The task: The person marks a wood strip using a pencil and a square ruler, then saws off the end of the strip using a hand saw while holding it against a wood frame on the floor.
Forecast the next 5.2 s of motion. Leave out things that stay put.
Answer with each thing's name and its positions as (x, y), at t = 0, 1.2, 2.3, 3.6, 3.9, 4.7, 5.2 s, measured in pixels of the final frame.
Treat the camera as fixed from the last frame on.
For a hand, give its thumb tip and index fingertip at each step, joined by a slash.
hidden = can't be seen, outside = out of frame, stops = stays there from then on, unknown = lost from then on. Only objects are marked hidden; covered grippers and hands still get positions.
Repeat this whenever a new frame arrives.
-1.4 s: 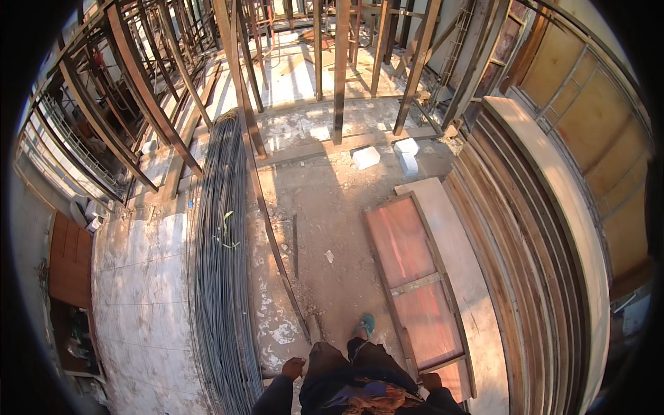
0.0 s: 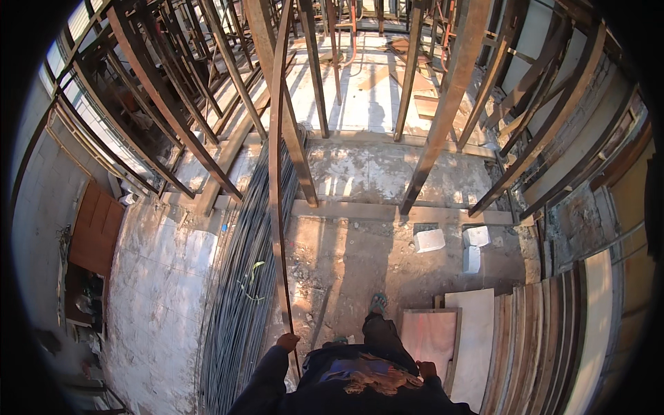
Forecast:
left hand: (303, 337)/(299, 340) (308, 213)/(307, 217) (325, 78)/(321, 82) (312, 41)/(305, 45) (300, 38)/(297, 41) (297, 48)/(296, 55) (286, 78)/(290, 82)
right hand: (417, 362)/(416, 366) (395, 203)/(397, 210) (398, 77)/(403, 76) (315, 82)/(313, 83) (317, 91)/(318, 93) (292, 78)/(292, 80) (300, 75)/(302, 76)

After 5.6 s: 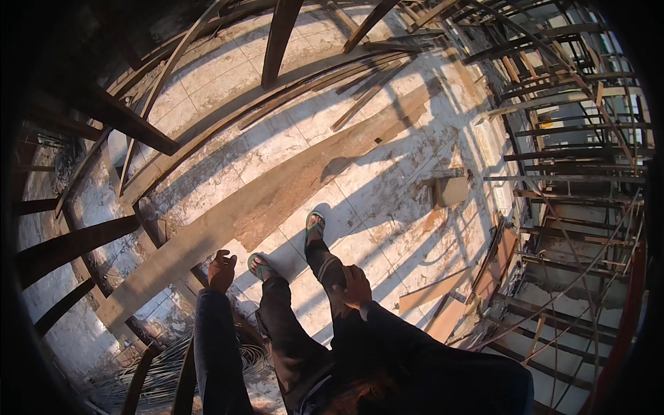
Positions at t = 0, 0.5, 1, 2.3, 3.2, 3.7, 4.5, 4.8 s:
short dark wood strip: (380, 77) (380, 77) (380, 77) (374, 83) (380, 83) (319, 139) outside outside
left hand: (236, 257)/(229, 253) (239, 150)/(231, 136) (238, 136)/(235, 122) (344, 101)/(336, 94) (354, 106)/(350, 98) (267, 182)/(256, 177) outside outside
right hand: (337, 287)/(347, 266) (279, 236)/(278, 221) (292, 204)/(294, 197) (325, 175)/(328, 169) (304, 181)/(309, 172) (294, 246)/(295, 236) (272, 346)/(230, 331) (297, 404)/(268, 397)

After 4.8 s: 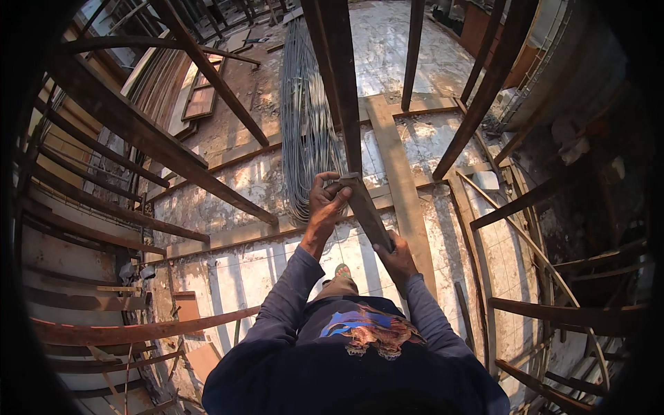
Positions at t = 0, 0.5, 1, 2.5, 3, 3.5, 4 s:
short dark wood strip: (368, 215) (225, 129) (204, 168) (96, 171) (108, 165) (122, 161) (131, 97)
left hand: (351, 189)/(341, 177) (287, 218)/(284, 216) (225, 242)/(229, 237) (139, 180)/(136, 177) (131, 173)/(137, 169) (133, 190)/(137, 190) (152, 129)/(157, 128)
right hand: (372, 250)/(380, 234) (301, 168)/(299, 159) (272, 127)/(272, 132) (129, 170)/(132, 152) (151, 137)/(153, 131) (174, 116)/(178, 113) (176, 110)/(179, 108)

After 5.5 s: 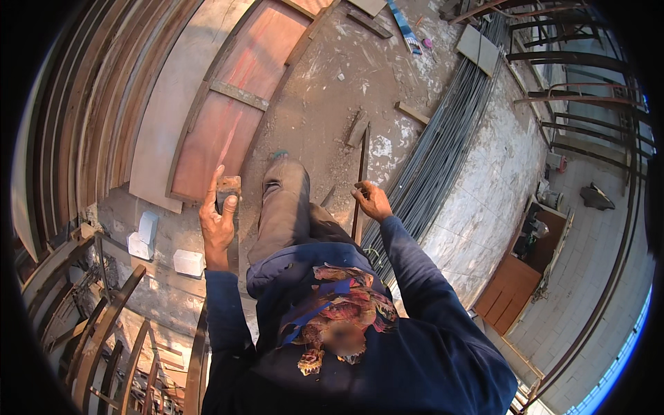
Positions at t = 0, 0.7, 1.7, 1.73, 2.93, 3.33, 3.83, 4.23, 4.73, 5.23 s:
short dark wood strip: (231, 223) outside outside outside outside outside outside outside outside outside
left hand: (237, 194)/(222, 167) outside outside outside outside outside outside outside outside outside
right hand: (354, 191)/(360, 186) (405, 80)/(415, 89) outside outside outside outside outside outside outside outside

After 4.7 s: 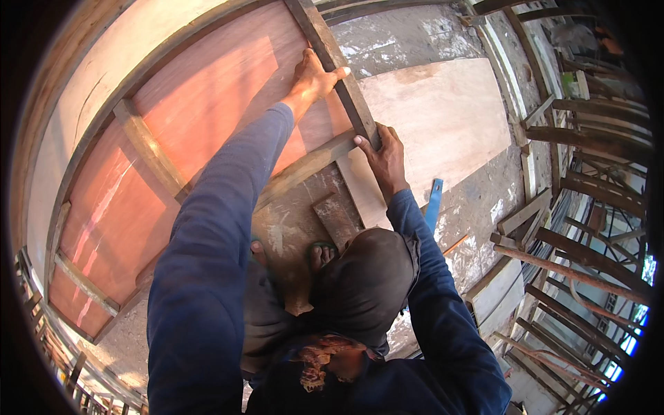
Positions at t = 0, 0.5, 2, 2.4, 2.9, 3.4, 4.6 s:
short dark wood strip: (338, 71) (346, 94) (327, 110) (331, 110) (323, 111) (324, 112) (332, 121)
left hand: (354, 71)/(318, 59) (348, 70)/(316, 33) (325, 130)/(348, 121) (321, 58)/(336, 45) outside outside (342, 125)/(331, 115)
right hand: (361, 137)/(375, 126) (372, 139)/(368, 149) (333, 160)/(354, 148) (337, 161)/(356, 148) (339, 161)/(357, 149) (343, 156)/(361, 146) (396, 161)/(414, 158)

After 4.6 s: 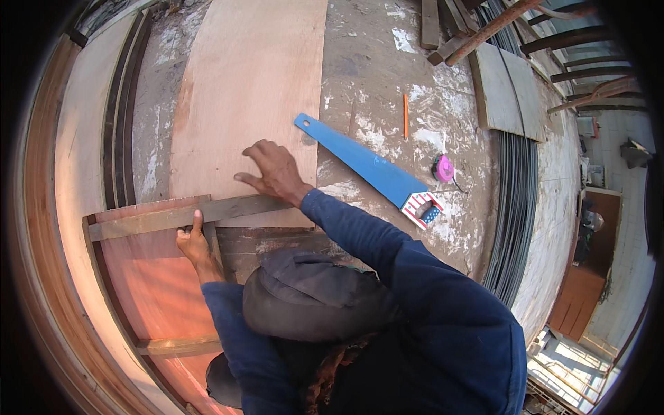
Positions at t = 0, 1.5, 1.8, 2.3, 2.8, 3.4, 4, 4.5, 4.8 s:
short dark wood strip: (197, 214) (185, 220) (186, 219) (187, 219) (188, 217) (186, 217) (190, 223) (198, 244) (205, 242)
orange pencil: (406, 116) (191, 170) (191, 177) (191, 185) (190, 181) (201, 123) (250, 224) (256, 229) (263, 223)
left hand: (202, 208)/(195, 209) (211, 213)/(200, 215) (210, 213)/(199, 216) (210, 212)/(202, 217) (211, 212)/(201, 215) (212, 210)/(204, 216) (188, 219)/(188, 218) (192, 254)/(182, 230) (191, 255)/(189, 243)
right hand: (249, 175)/(256, 152) (197, 181)/(204, 179) (196, 187)/(207, 188) (198, 193)/(208, 193) (196, 200)/(207, 198) (205, 132)/(216, 140) (262, 221)/(257, 209) (262, 229)/(259, 210) (272, 228)/(265, 208)

